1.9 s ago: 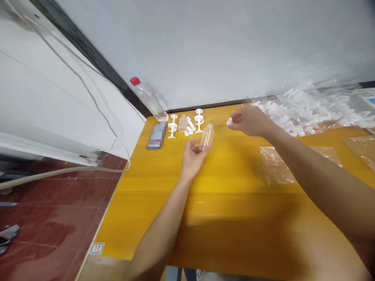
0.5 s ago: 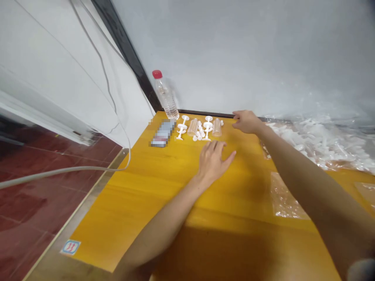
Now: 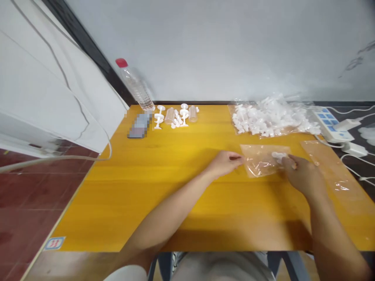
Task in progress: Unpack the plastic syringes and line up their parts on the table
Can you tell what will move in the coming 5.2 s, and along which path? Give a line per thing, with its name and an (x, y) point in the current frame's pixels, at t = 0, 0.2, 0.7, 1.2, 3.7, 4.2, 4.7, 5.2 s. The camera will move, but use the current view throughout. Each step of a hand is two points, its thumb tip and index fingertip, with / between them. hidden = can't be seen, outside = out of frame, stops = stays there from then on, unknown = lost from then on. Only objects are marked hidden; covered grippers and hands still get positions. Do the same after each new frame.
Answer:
clear plastic bag: (265, 160) (251, 156) (240, 156) (245, 154) (304, 143) stops
small white nozzle: hidden hidden hidden hidden hidden (221, 158) (211, 120) (203, 113)
small white nozzle: hidden hidden hidden hidden hidden (209, 161) (204, 131) (201, 125)
left hand: (247, 160)/(245, 161) (230, 156)/(228, 156) (217, 153)/(210, 150) (215, 153)/(217, 154) (221, 171)/(224, 152) (208, 165)/(211, 159) (200, 134)/(202, 133) (200, 115)/(204, 103)
right hand: (284, 160)/(286, 159) (276, 157)/(279, 153) (266, 155)/(269, 150) (271, 143)/(276, 135) unknown

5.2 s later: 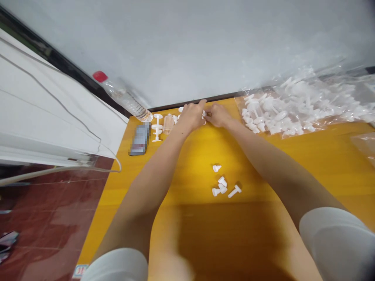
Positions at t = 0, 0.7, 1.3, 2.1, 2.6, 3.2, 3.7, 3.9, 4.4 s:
small white nozzle: (204, 132) (199, 121) (199, 121) (199, 121) (199, 121) hidden hidden hidden hidden
small white nozzle: (217, 168) (212, 147) (210, 137) (201, 125) (201, 125) (201, 125) hidden hidden hidden
long white nozzle: (234, 191) (234, 191) (231, 197) (203, 118) (203, 118) (203, 118) hidden hidden hidden
small white nozzle: (216, 191) (216, 191) (216, 191) (216, 191) (206, 154) hidden hidden hidden hidden
small white nozzle: (223, 181) (223, 181) (223, 181) (223, 181) (223, 188) (207, 130) hidden hidden hidden
small white nozzle: (223, 188) (223, 188) (223, 188) (223, 188) (223, 188) (223, 188) (199, 143) (206, 138) (203, 130)
right hand: (206, 116)/(208, 118) (206, 122)/(202, 117) (244, 198)/(233, 198) unknown

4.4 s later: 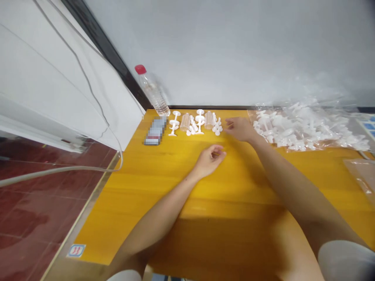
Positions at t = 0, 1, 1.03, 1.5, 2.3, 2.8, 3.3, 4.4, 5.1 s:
clear plastic bag: hidden (260, 150) (261, 151) (250, 193) (265, 191) (274, 173) (327, 189) (326, 186) (326, 186)
white syringe plunger: hidden (261, 150) (263, 155) (267, 205) (286, 212) (291, 198) (227, 189) (216, 179) (209, 178)
clear syringe barrel: hidden (269, 170) (270, 173) (285, 208) (289, 201) (297, 186) (266, 192) (229, 175) (227, 174)
small white nozzle: hidden hidden hidden hidden hidden (330, 197) (297, 198) (246, 171) (246, 173)
left hand: (227, 154)/(224, 151) (256, 139)/(248, 132) (256, 143)/(248, 136) (234, 199)/(224, 190) (276, 216)/(271, 204) (259, 187)/(245, 176) (208, 186)/(204, 182) (218, 178)/(215, 170) (217, 185)/(211, 170)
right hand: (228, 129)/(227, 125) (285, 157)/(273, 155) (289, 158)/(273, 157) (263, 213)/(274, 182) (275, 207)/(300, 174) (303, 199)/(304, 177) (334, 202)/(315, 193) (249, 166)/(251, 183) (245, 163)/(249, 181)

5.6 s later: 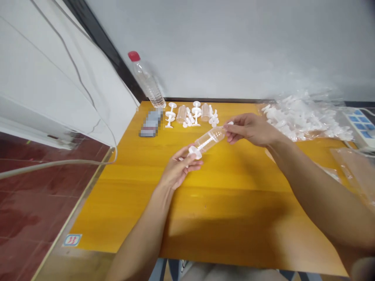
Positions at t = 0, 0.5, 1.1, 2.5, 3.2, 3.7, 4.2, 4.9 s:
white syringe plunger: (194, 152) (200, 162) (211, 129) (217, 109) stops
clear syringe barrel: (210, 140) (214, 152) (265, 133) (231, 171) (215, 160) (231, 106) (229, 112) (229, 112)
small white nozzle: (229, 125) (231, 141) hidden (245, 153) (251, 136) (243, 108) (238, 109) (234, 106)
left hand: (198, 154)/(195, 146) (207, 158)/(206, 157) (226, 116)/(216, 123) (240, 138)/(231, 132) (224, 155)/(234, 164) (239, 101)/(232, 97) (240, 112)/(230, 107) (236, 114)/(227, 111)
right hand: (223, 127)/(226, 135) (228, 143)/(225, 143) (297, 117)/(279, 128) (244, 156)/(238, 158) (262, 132)/(253, 147) (241, 112)/(241, 113) (238, 112)/(237, 112) (236, 109)/(232, 108)

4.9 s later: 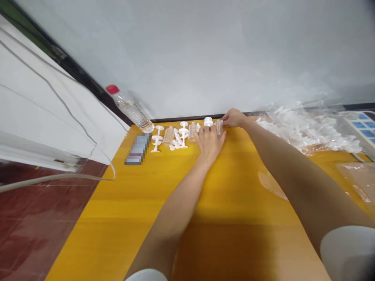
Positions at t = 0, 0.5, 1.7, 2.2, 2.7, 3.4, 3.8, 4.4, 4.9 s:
clear plastic bag: (274, 186) (274, 186) (248, 203) (257, 209) (262, 208) (263, 214) (259, 215) (253, 212) (258, 214)
left hand: (224, 133)/(216, 130) (227, 139)/(217, 131) (229, 230)/(229, 222) (231, 213)/(231, 199) (228, 211)/(228, 194) (230, 211)/(234, 195) (229, 214)/(232, 194) (235, 209)/(237, 196) (233, 207)/(233, 193)
right hand: (225, 125)/(222, 124) (226, 123)/(223, 119) (285, 191)/(284, 180) (292, 193)/(291, 175) (296, 190)/(293, 174) (301, 199)/(298, 181) (296, 198)/(291, 182) (291, 207)/(288, 189) (308, 209)/(305, 191)

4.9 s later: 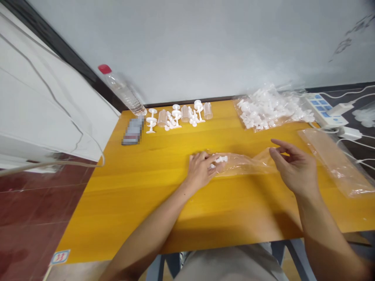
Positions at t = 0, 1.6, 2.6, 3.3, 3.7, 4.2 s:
clear plastic bag: (239, 164) (304, 134) stops
small white nozzle: hidden hidden (219, 129) (215, 116) (212, 108) (212, 108)
small white nozzle: hidden hidden (198, 141) (208, 122) (213, 111) (213, 111)
small white nozzle: hidden hidden (209, 167) (209, 167) (209, 167) (220, 131)
left hand: (221, 165)/(221, 156) (214, 165)/(214, 155) (200, 141)/(200, 141) (216, 112)/(214, 109) (205, 139)/(209, 136) (210, 138)/(211, 135)
right hand: (270, 150)/(270, 142) (280, 166)/(282, 154) (220, 131)/(218, 131) (216, 110)/(211, 107) (214, 123)/(212, 124) (221, 134)/(219, 138)

